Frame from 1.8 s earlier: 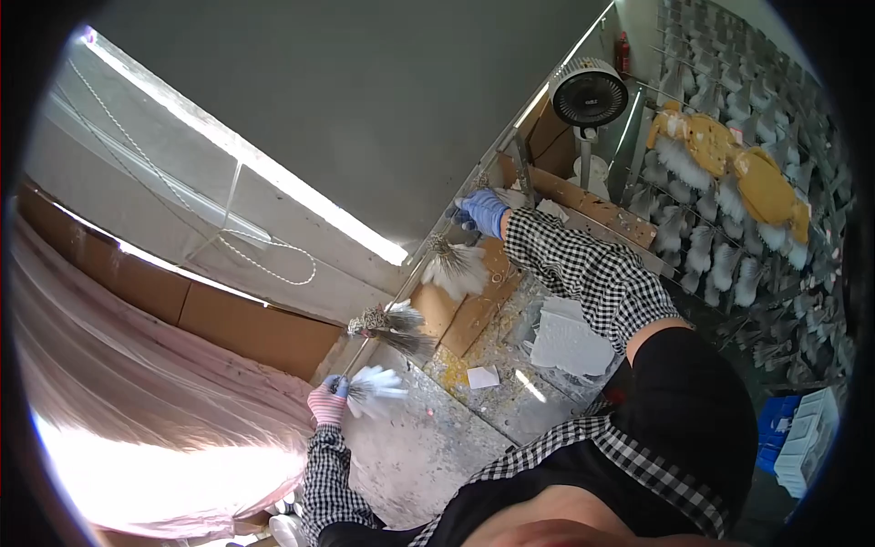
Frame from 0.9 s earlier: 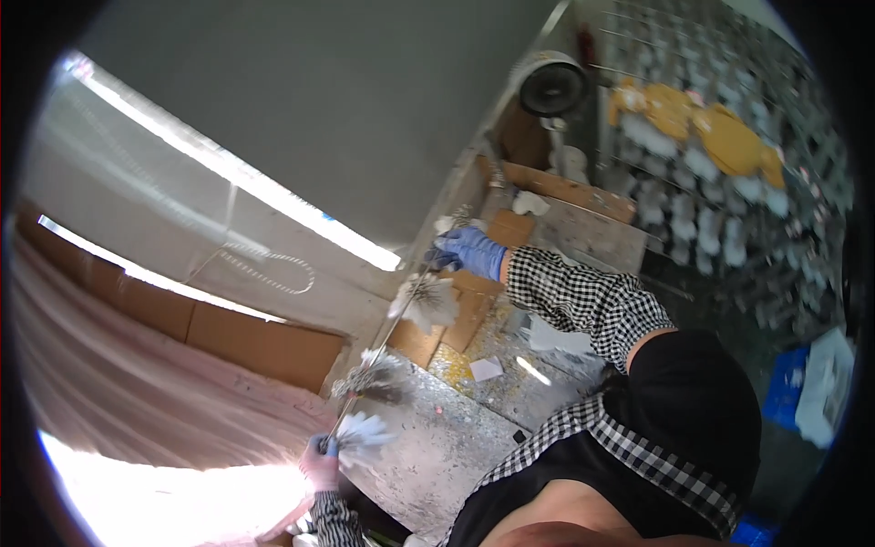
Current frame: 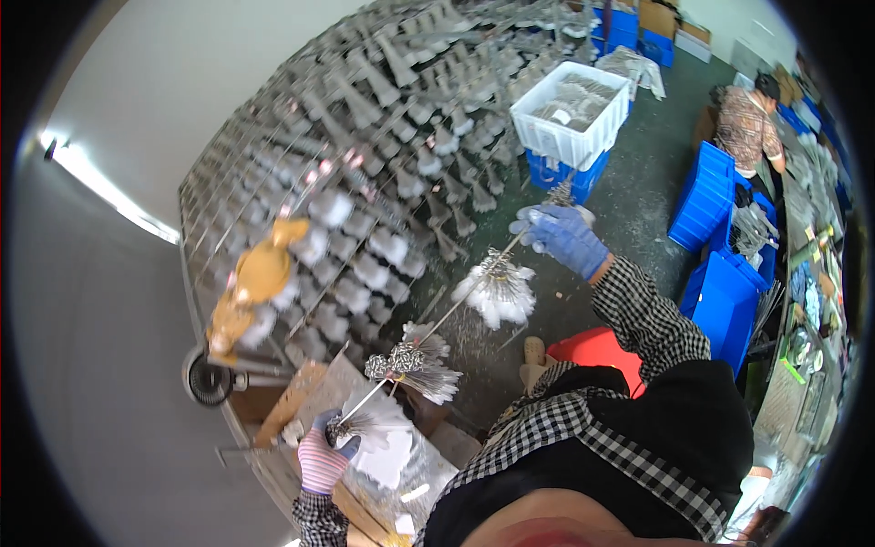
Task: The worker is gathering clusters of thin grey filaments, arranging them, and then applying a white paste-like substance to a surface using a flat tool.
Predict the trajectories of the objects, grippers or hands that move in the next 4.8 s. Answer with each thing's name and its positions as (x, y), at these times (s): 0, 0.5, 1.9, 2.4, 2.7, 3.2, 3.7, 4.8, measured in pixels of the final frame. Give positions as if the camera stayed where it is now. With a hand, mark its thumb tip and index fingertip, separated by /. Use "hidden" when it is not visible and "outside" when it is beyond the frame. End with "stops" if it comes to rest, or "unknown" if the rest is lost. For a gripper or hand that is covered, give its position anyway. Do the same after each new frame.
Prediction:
metal rod with hanging brush clusters: (444, 317) (580, 102) (647, 16) (630, 1) outside outside outside (475, 18)
left hand: (360, 439)/(339, 415) (422, 200)/(433, 175) (574, 24)/(577, 18) (572, 14)/(571, 15) (549, 19)/(549, 20) (518, 42)/(517, 44) (495, 67)/(494, 70) (469, 100)/(468, 104)
right hand: (536, 215)/(522, 216) (664, 151)/(655, 150) (715, 58)/(711, 57) (690, 40)/(684, 40) (660, 34)/(656, 34) (614, 41)/(610, 41) (577, 49)/(576, 53) (522, 61)/(522, 65)

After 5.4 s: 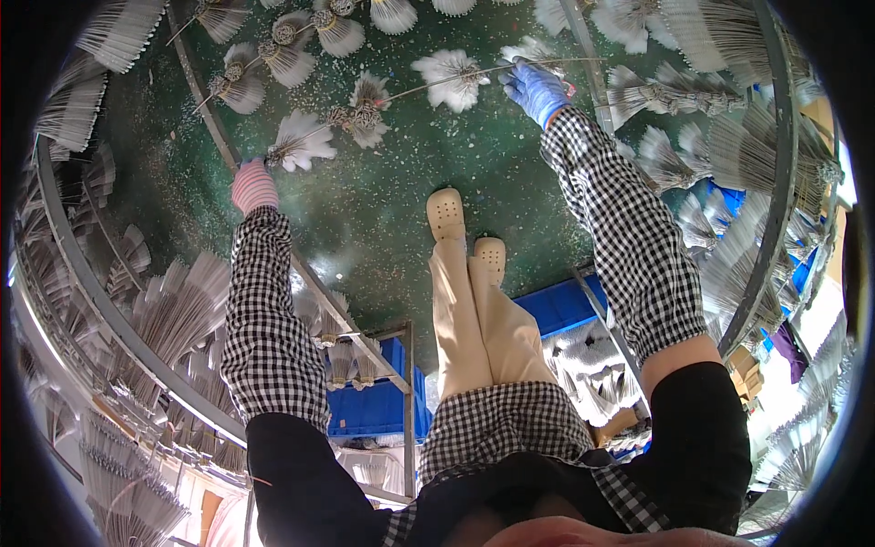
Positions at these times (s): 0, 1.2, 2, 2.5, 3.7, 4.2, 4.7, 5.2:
metal rod with hanging brush clusters: (410, 92) outside outside outside hidden hidden hidden hidden
white paper slip: (270, 363) (270, 363) (270, 363) (270, 363) (270, 363) (378, 277) (411, 311) (406, 405)
left hand: (255, 167)/(255, 164) (501, 329)/(496, 313) (546, 468)/(556, 457) (532, 483)/(537, 451) (464, 505)/(461, 497) (418, 506)/(415, 498) (392, 507)/(391, 497) (329, 511)/(331, 494)
right hand: (520, 59)/(512, 58) (492, 284)/(492, 271) (512, 456)/(509, 452) (492, 483)/(494, 475) (426, 457)/(428, 446) (362, 389)/(362, 366) (381, 398)/(384, 391) (358, 496)/(357, 482)

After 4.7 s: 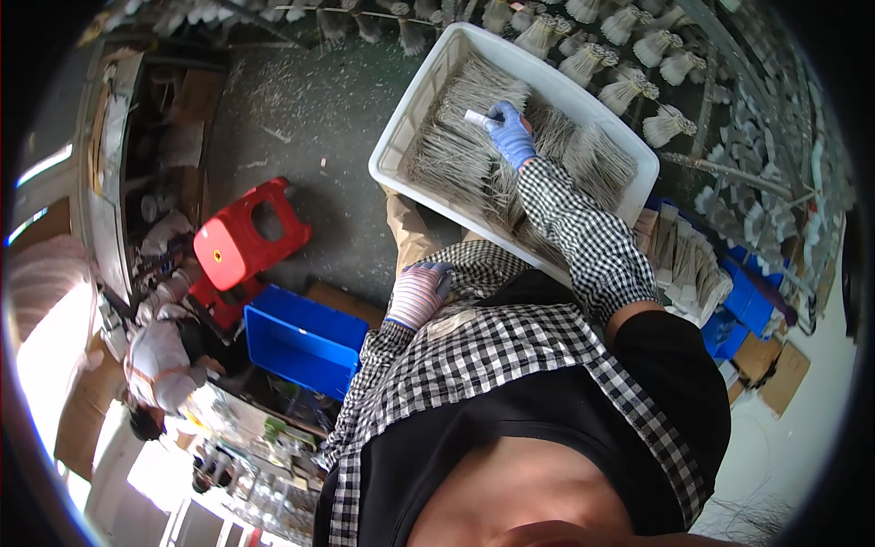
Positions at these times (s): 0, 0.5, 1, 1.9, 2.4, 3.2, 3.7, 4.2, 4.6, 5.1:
white paper slip: (477, 119) (469, 146) (514, 28) outside outside hidden hidden hidden hidden hidden
large bundle of thin grey wire brushes: (462, 130) (462, 130) (462, 130) (462, 130) (462, 130) (452, 144) (453, 155) (449, 166) (455, 171) (470, 171)
left hand: (451, 280)/(449, 267) (458, 143)/(461, 131) (461, 43)/(470, 34) (403, 149)/(411, 144) (415, 223)/(419, 217) (476, 221)/(456, 237) (486, 224)/(465, 236) (498, 230)/(464, 234) (502, 232)/(470, 239) (509, 224)/(475, 233)
right hand: (483, 121)/(488, 115) (489, 147)/(491, 131) (554, 50)/(570, 39) outside (494, 210)/(502, 205) (491, 110)/(521, 90) (497, 120)/(529, 106) (506, 117)/(540, 101) (507, 112)/(540, 92) (516, 112)/(552, 92)

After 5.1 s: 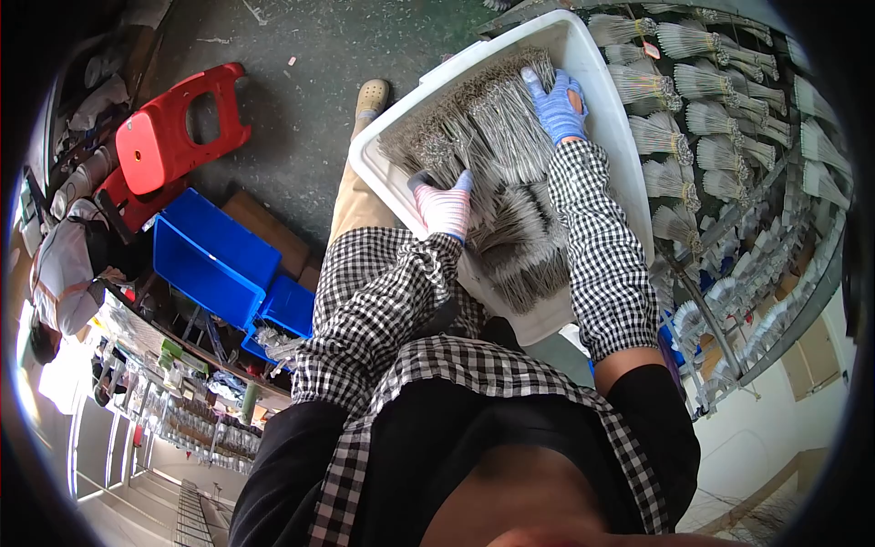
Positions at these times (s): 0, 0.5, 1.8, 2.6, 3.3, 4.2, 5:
large bundle of thin grey wire brushes: (487, 134) (496, 134) (498, 140) (503, 140) (521, 152) (530, 154) (556, 169)
left hand: (468, 176)/(428, 172) (479, 176)/(425, 163) (488, 182)/(452, 153) (494, 172)/(471, 138) (504, 204)/(476, 143) (506, 201)/(491, 126) (516, 245)/(502, 119)
right hand: (524, 74)/(563, 71) (524, 80)/(562, 76) (509, 119)/(543, 89) (514, 111)/(528, 86) (551, 151)/(544, 107) (573, 153)/(548, 108) (607, 217)/(574, 120)

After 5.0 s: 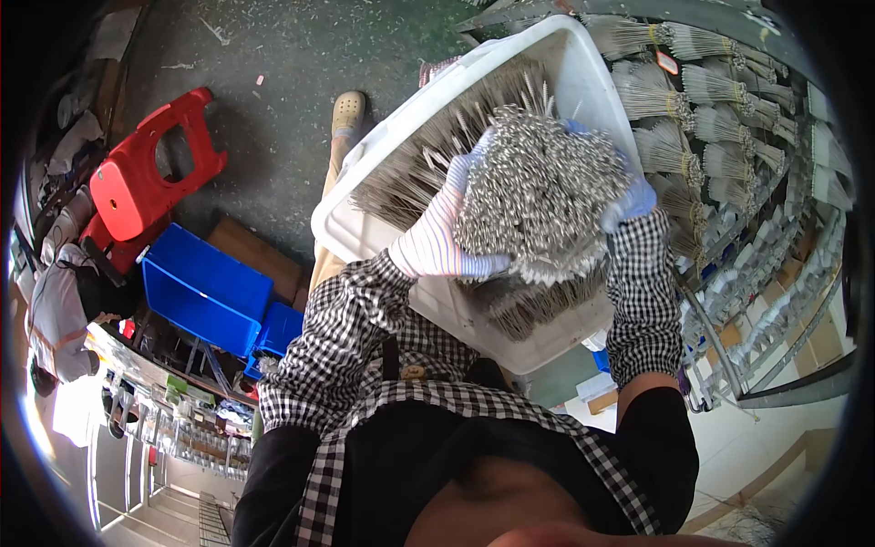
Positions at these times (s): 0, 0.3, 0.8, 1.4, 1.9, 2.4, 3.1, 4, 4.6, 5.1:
large bundle of thin grey wire brushes: (543, 191) (549, 195) (581, 246) (647, 289) (670, 296) (670, 227) hidden hidden (84, 120) (72, 125)
left hand: (506, 267)/(483, 133) (515, 282)/(506, 152) (533, 213)/(560, 188) (592, 359)/(627, 227) (633, 340)/(681, 243) (637, 235)/(679, 172) unknown
right hand: (601, 230)/(561, 126) (615, 268)/(580, 138) (649, 230)/(623, 178) (724, 158)/(672, 134) (789, 252)/(755, 184) (768, 264)/(746, 128) unknown

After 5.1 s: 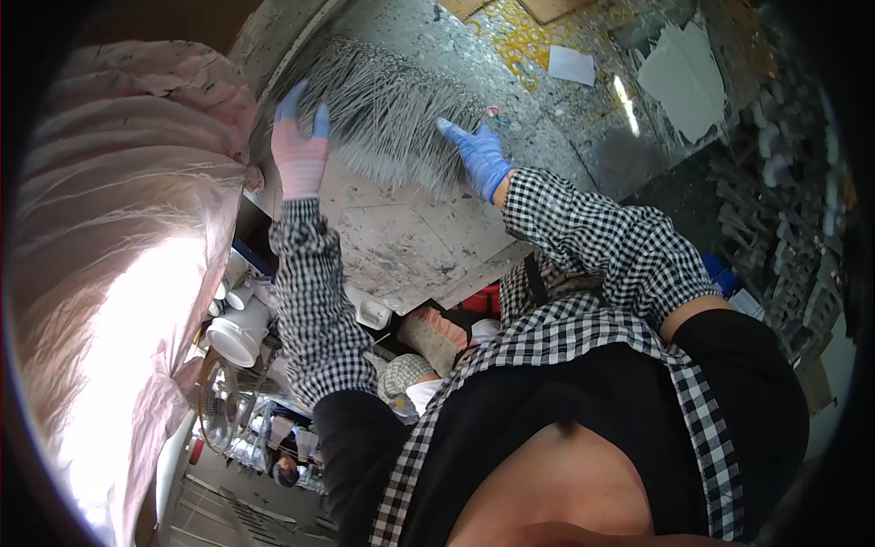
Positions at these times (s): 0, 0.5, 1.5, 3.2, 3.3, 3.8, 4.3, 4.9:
large bundle of thin grey wire brushes: (390, 116) (529, 362) (529, 362) (529, 362) (529, 362) hidden hidden hidden
small pink tag: (492, 111) (492, 111) (492, 111) hidden hidden (520, 218) (533, 208) hidden
left hand: (328, 111)/(308, 89) (408, 221)/(397, 209) (485, 310)/(482, 313) (491, 330)/(488, 331) (509, 332)/(504, 331) (591, 342)/(589, 338) (584, 330)/(582, 325) (578, 328)/(576, 327)
right hand: (443, 122)/(465, 119) (438, 155)/(450, 137) (470, 318)/(465, 311) (551, 260)/(544, 254) (569, 258)/(561, 251) (599, 319)/(592, 315) (594, 328)/(587, 324) (581, 319)/(574, 314)

